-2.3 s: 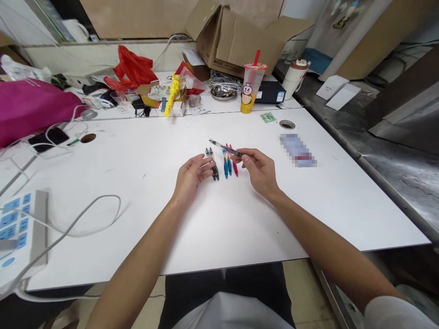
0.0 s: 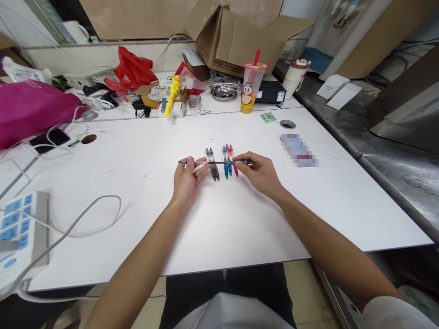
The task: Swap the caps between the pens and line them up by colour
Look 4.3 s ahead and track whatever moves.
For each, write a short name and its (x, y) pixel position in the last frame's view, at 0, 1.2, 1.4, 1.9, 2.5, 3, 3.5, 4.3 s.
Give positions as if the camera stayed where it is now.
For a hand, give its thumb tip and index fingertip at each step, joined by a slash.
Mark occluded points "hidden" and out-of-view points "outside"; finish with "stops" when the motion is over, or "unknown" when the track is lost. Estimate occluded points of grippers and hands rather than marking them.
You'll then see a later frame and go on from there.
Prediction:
black gel pen: (216, 163) (226, 158) (221, 159) (216, 162) (217, 164) (215, 165) (215, 166) (212, 167)
left hand: (193, 155)/(194, 160) (185, 151)/(187, 156) (194, 154)/(196, 157) (197, 153)/(195, 159) (205, 155)/(202, 160) (209, 158)/(205, 160) stops
right hand: (235, 164)/(233, 162) (239, 160)/(239, 164) (236, 162)/(236, 165) (234, 166)/(230, 162) (232, 170)/(225, 166) (229, 170)/(229, 170) (226, 174)/(230, 175) (225, 174)/(228, 181)

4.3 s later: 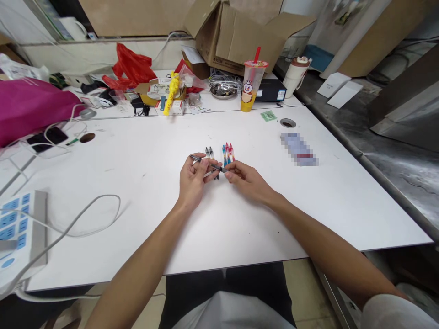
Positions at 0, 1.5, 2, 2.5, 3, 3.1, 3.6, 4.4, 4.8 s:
black gel pen: (212, 166) (210, 170) (222, 160) stops
left hand: (210, 159)/(205, 158) (210, 157)/(199, 145) (222, 179)/(224, 169) (217, 179)/(222, 170) (219, 180)/(225, 171) (220, 180)/(226, 170) stops
right hand: (225, 173)/(228, 180) (220, 196)/(210, 189) (224, 178)/(219, 174) (223, 179)/(220, 177) (297, 164)/(292, 156) (307, 169)/(304, 160) (306, 166)/(303, 159) (306, 155)/(305, 142) (309, 156)/(305, 145)

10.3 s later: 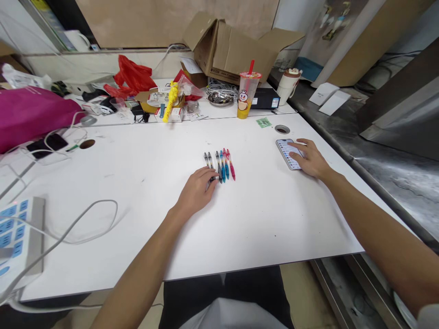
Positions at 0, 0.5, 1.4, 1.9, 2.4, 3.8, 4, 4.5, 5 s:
right hand: (290, 154)/(286, 146) (299, 159)/(295, 144) (291, 158)/(293, 143) (301, 159)/(298, 146) (301, 156)/(298, 148) (299, 165)/(297, 152) (299, 166)/(296, 152) (300, 157)/(296, 149) (223, 171)/(221, 173)

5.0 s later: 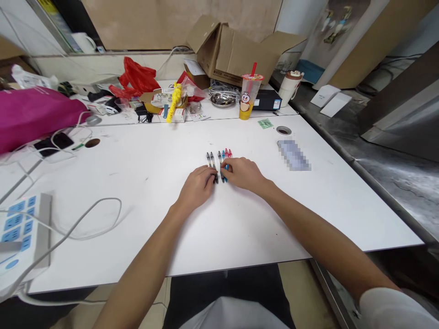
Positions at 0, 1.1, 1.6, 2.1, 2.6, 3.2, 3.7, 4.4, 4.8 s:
black gel pen: (214, 166) (214, 166) (214, 166) (214, 166) (212, 168) (209, 166) (218, 161) stops
left hand: (212, 177)/(220, 176) (213, 177)/(220, 175) (214, 177)/(220, 175) (213, 177)/(219, 174) (205, 174)/(213, 170) (204, 160)/(205, 159) (206, 159)/(205, 163) (200, 157)/(199, 163) (197, 159)/(200, 165)
right hand: (225, 170)/(223, 172) (302, 157)/(297, 150) (301, 163)/(295, 158) (283, 159)/(279, 160) (216, 171)/(221, 174) (217, 173)/(222, 177) (220, 171)/(228, 188) (224, 167)/(225, 158) (224, 168)/(222, 168)

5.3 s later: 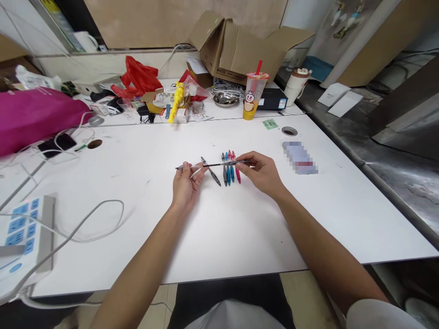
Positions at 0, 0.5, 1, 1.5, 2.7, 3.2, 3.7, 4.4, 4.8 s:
black gel pen: (214, 164) (211, 166) (213, 166) (213, 166) (217, 171) (216, 171) (215, 170) (213, 171) (208, 173)
left hand: (188, 161)/(191, 167) (189, 159)/(191, 165) (190, 158)/(192, 164) (189, 158)/(193, 164) (207, 163)/(207, 168) (207, 164)/(205, 168) (205, 162)/(203, 167) (205, 163)/(203, 167) (202, 163)/(194, 158)
right hand: (235, 166)/(236, 163) (236, 164)/(235, 166) (230, 167)/(231, 171) (231, 167)/(233, 170) (227, 177)/(222, 171) (226, 175)/(226, 176) (225, 174)/(226, 176) (223, 176)/(223, 182) (224, 174)/(223, 184)

